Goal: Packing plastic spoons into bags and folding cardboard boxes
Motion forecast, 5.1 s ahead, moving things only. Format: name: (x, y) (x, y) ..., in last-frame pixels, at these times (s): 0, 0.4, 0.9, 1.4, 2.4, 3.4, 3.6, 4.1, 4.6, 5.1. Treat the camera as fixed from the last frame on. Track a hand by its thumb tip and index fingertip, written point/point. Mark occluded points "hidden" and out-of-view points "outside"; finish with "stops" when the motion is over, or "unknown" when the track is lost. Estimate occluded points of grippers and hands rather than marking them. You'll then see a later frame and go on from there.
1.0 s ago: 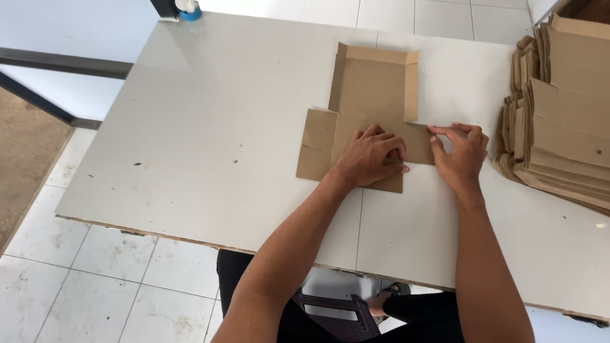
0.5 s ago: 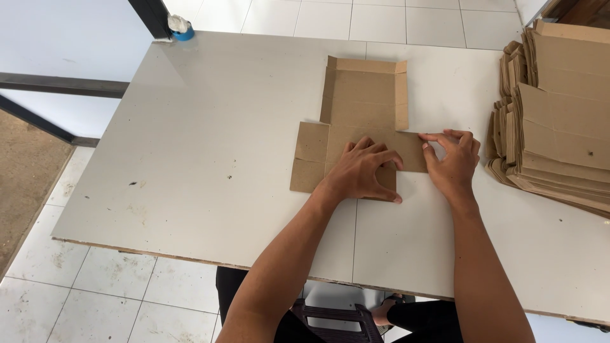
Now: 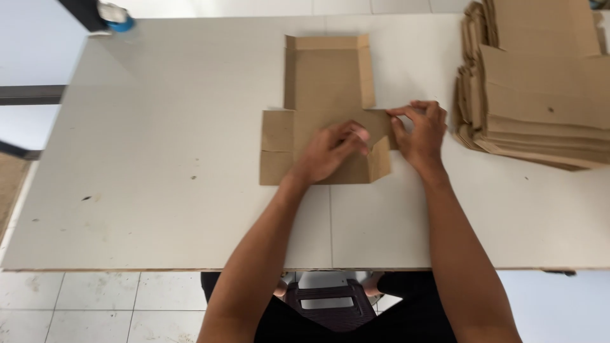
flat brown cardboard box blank: (329, 112) (331, 114) (332, 134) (328, 130) (329, 131) (328, 134) (329, 140) stops
left hand: (362, 136)/(368, 138) (370, 170)/(374, 140) (362, 148)/(354, 116) (344, 132)/(346, 106) (339, 125)/(345, 104) (330, 130)/(336, 107) (332, 128)/(335, 116) (332, 127)/(334, 102) stops
right hand: (395, 121)/(392, 114) (407, 119)/(396, 109) (373, 124)/(371, 121) (351, 133)/(354, 117) (349, 127)/(354, 113) (358, 127)/(370, 106) (357, 130)/(370, 109) (344, 128)/(356, 104) (340, 103)/(349, 81) (347, 138)/(351, 114)

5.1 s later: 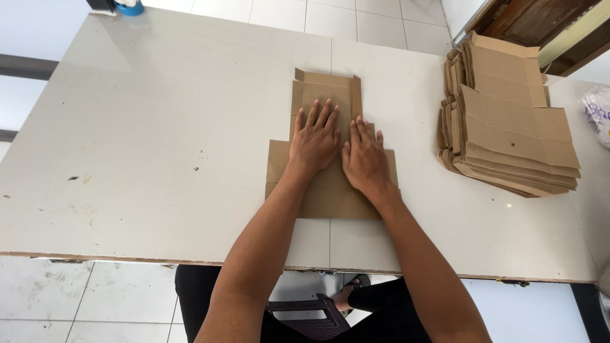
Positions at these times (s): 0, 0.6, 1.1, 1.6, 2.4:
flat brown cardboard box blank: (330, 146) (331, 146) (328, 146) (330, 147) (313, 145)
left hand: (338, 131)/(337, 110) (339, 129)/(338, 109) (338, 129)/(338, 107) (348, 132)/(339, 108) (326, 135)/(344, 118)
right hand: (347, 145)/(352, 124) (355, 118)/(351, 105) (359, 98)/(361, 84) (349, 99)/(350, 81) (366, 110)/(365, 99)

